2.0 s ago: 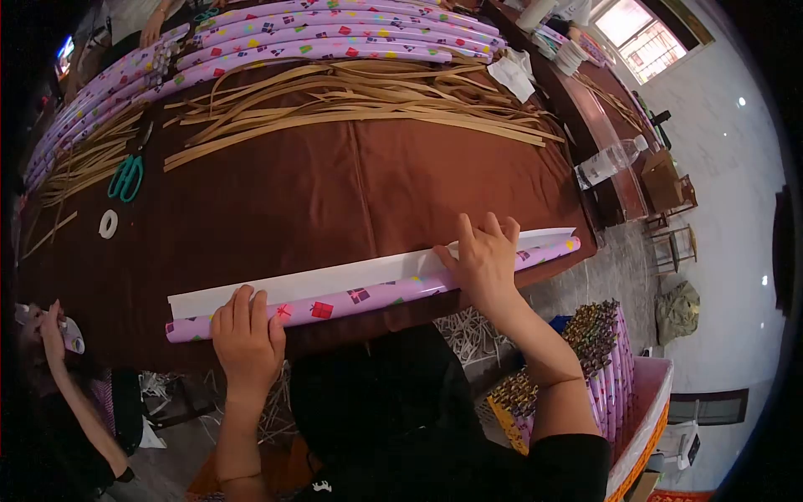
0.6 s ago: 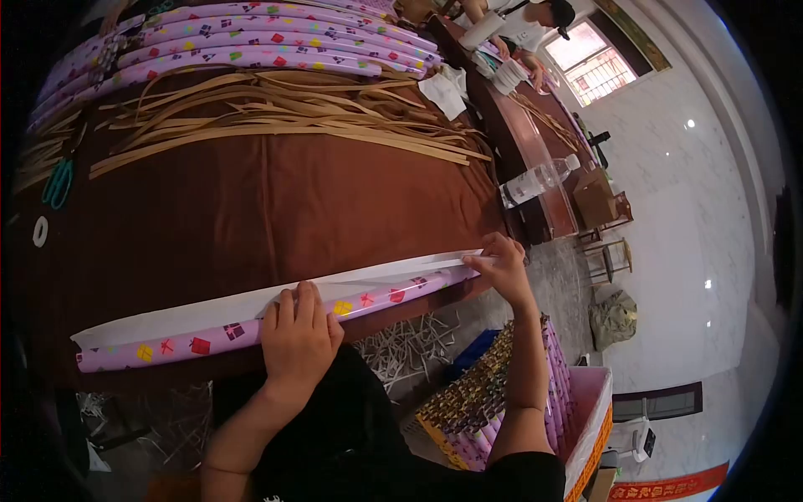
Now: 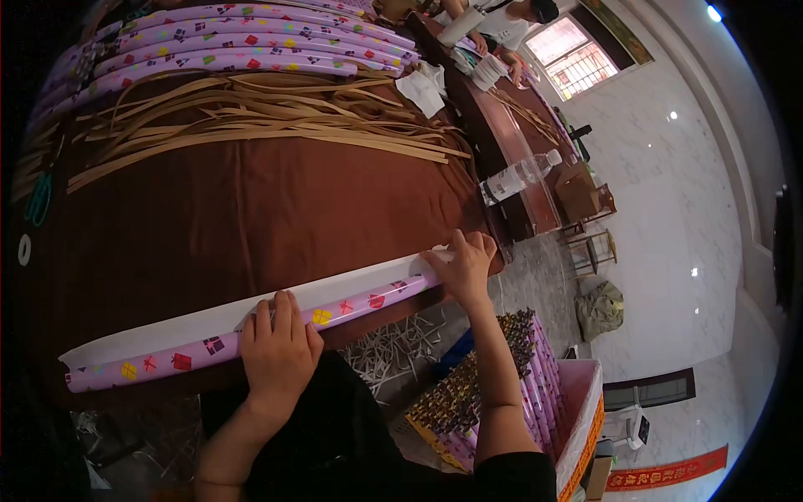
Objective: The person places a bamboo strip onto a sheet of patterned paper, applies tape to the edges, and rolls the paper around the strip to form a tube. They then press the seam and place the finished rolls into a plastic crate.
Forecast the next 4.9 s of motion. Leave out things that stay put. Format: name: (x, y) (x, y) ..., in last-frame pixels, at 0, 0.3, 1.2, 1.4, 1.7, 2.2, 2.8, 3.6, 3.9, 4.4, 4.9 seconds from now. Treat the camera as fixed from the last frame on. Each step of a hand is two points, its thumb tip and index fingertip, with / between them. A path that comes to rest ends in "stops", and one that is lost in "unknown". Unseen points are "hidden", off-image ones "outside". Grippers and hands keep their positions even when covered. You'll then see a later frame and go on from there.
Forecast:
purple patterned paper sheet: (301, 311) (302, 309) (308, 305) (310, 303) (310, 303) (310, 302) (315, 299) (325, 295) (313, 294) (322, 289) (322, 288)
left hand: (306, 326)/(287, 296) (309, 324)/(292, 297) (427, 283)/(412, 268) (427, 283)/(412, 268) (427, 284)/(412, 267) (428, 287)/(414, 275) (446, 250)/(443, 240) (457, 250)/(455, 244) stops
right hand: (427, 256)/(450, 243) (427, 255)/(449, 235) (464, 251)/(477, 240) (465, 252)/(480, 239) (461, 252)/(480, 241) (454, 250)/(473, 237) (470, 256)/(482, 238) (467, 255)/(468, 247) (464, 254)/(465, 249) (466, 258)/(469, 255) (473, 242)/(471, 223)

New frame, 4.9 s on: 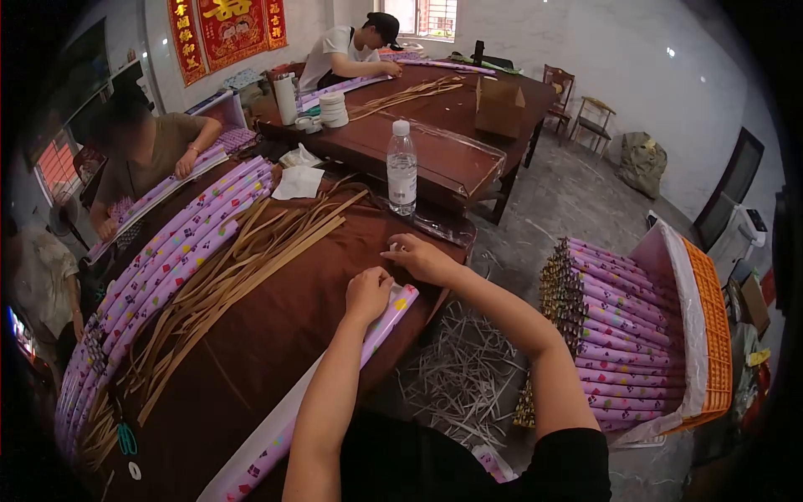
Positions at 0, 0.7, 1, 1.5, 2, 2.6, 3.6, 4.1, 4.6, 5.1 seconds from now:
purple patterned paper sheet: (307, 392) (305, 394) (307, 398) (296, 413) (286, 412) (265, 422) (245, 467) (227, 469) (216, 485) (230, 475)
left hand: (389, 279)/(385, 280) (389, 282)/(386, 280) (390, 281)/(386, 280) (324, 247)/(349, 247) (379, 344)/(371, 345) (250, 470)/(227, 458) (261, 466)/(255, 457) (263, 465)/(259, 459) (222, 485)/(208, 482) (205, 492)/(177, 488)
right hand: (401, 265)/(383, 254) (372, 255)/(365, 246) (372, 254)/(365, 231) (365, 354)/(360, 329) (372, 357)/(359, 339) (374, 336)/(370, 317) (206, 486)/(197, 481) (207, 481)/(201, 481) (207, 481)/(202, 482) (202, 490)/(195, 489)

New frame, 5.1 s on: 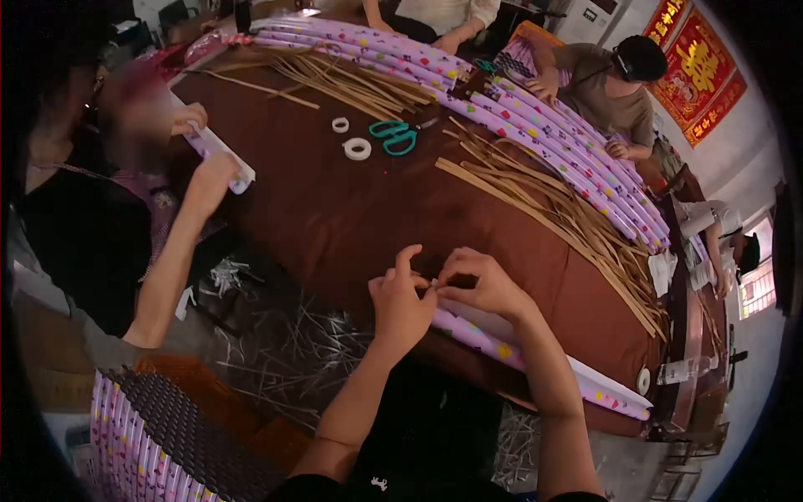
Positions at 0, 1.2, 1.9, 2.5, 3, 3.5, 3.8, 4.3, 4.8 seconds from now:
purple patterned paper sheet: (517, 348) (539, 355) (543, 359) (546, 365) (554, 368) (552, 367) (553, 370) (583, 381) (604, 389)
white tape backing strip: (434, 285) (454, 280) (460, 282) (458, 281) (483, 286) (583, 288) (718, 335) hidden hidden
left hand: (431, 291)/(421, 249) (420, 278)/(413, 240) (425, 277)/(419, 247) (435, 278)/(437, 256) (529, 368)/(527, 353) (526, 367)/(525, 353) (532, 366)/(529, 350) (533, 364)/(530, 357) (536, 363)/(535, 355)
right hand: (444, 293)/(444, 284) (450, 268)/(450, 273) (454, 266)/(456, 273) (454, 266)/(454, 272) (478, 257)/(480, 267) (602, 201)/(598, 206) (728, 251)/(725, 240) (691, 454)/(698, 445) (732, 262)/(731, 257)

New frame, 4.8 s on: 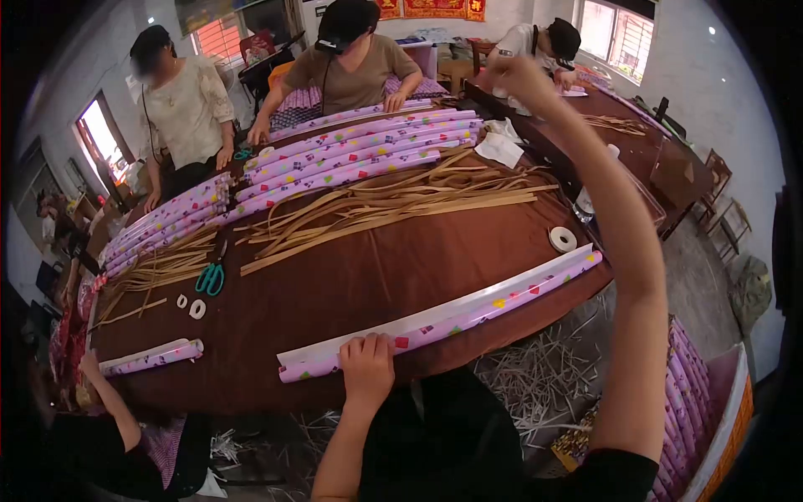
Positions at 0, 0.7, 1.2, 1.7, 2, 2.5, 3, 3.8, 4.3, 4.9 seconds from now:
purple patterned paper sheet: (458, 316) (440, 316) (410, 328) (410, 329) (409, 330) (405, 333) (375, 337) stops
tan bamboo strip: hidden (427, 197) (403, 222) (420, 363) (431, 378) (372, 317) (381, 300) (361, 375) (377, 376) (386, 369)
left hand: (391, 344)/(386, 339) (392, 346)/(385, 337) (390, 346)/(374, 321) (388, 345)/(382, 327) (387, 346)/(382, 330) (388, 348)/(380, 334) (274, 324)/(277, 323) (282, 337)/(290, 333) (269, 362)/(265, 355) (283, 358)/(277, 356)
right hand: (486, 80)/(488, 77) (413, 220)/(410, 217) (405, 238)/(397, 227) (468, 398)/(460, 383) (451, 434)/(473, 414) (323, 294)/(329, 285) (319, 309)/(315, 310) (331, 342)/(325, 356) (334, 351)/(327, 344) (338, 348)/(342, 346)

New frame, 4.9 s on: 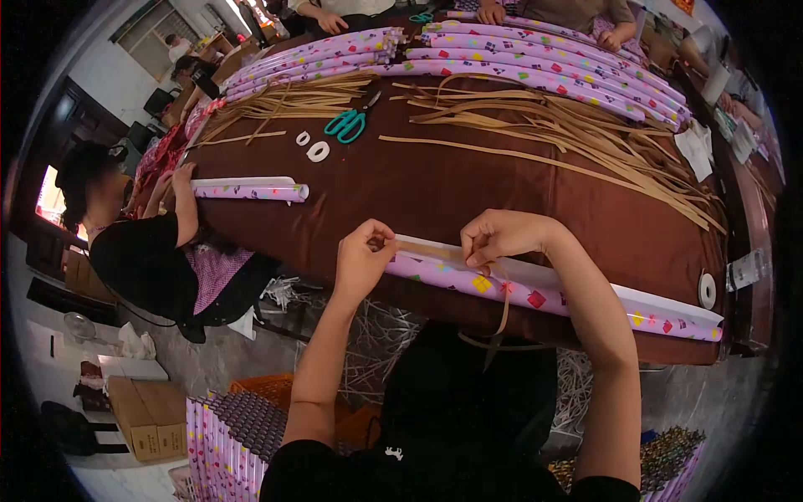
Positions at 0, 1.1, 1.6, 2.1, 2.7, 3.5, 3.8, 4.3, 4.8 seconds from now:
purple patterned paper sheet: (540, 290) (549, 287) (550, 288) (554, 288) (563, 289) (578, 295) (583, 294) (581, 297) (594, 306)
tan bamboo strip: (504, 316) (511, 313) (512, 315) (513, 313) (525, 307) (575, 282) (578, 281) (578, 282) (595, 293)
left hand: (398, 244)/(392, 239) (397, 242)/(395, 238) (399, 242)/(395, 238) (454, 270)/(457, 259) (466, 277)/(464, 256) (463, 278)/(465, 258) (474, 281)/(470, 260) (574, 318)/(572, 289) (540, 319)/(557, 293)
right hand: (469, 266)/(473, 266) (471, 265)/(473, 264) (469, 264)/(471, 264) (472, 266)/(475, 264) (500, 273)/(500, 251) (601, 288)/(617, 268) (598, 290)/(615, 268) (599, 286)/(619, 267) (703, 331)/(704, 335)

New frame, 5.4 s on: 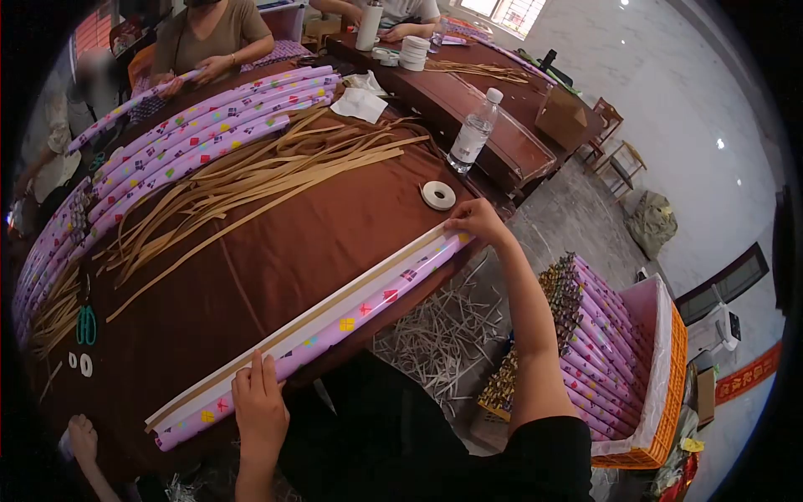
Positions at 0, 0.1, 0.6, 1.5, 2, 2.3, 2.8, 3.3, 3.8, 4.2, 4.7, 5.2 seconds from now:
purple patterned paper sheet: (329, 325) (329, 324) (330, 325) (266, 368) (263, 377) (262, 385) (262, 383) (282, 365) (315, 345) (335, 339) (348, 333) (345, 329)
tan bamboo strip: (320, 311) (321, 311) (321, 310) (249, 356) (252, 368) hidden hidden hidden hidden hidden hidden hidden
left hand: (275, 387)/(266, 359) (275, 387)/(266, 359) (274, 388)/(266, 359) (278, 393)/(260, 364) (280, 393)/(268, 374) (288, 396)/(277, 380) (264, 393)/(253, 360) (251, 397)/(252, 357) (275, 376)/(247, 344) (301, 357)/(274, 332) (298, 358)/(276, 334) (294, 352)/(269, 330)
right hand: (446, 226)/(453, 223) (445, 227)/(452, 224) (455, 218)/(462, 202) (344, 310)/(347, 300) (359, 322)/(345, 312) (366, 332)/(339, 334) (346, 340)/(316, 341) (342, 344)/(311, 340) (337, 376)/(304, 357) (397, 327)/(400, 312) (445, 265)/(444, 284) (439, 269)/(440, 280)

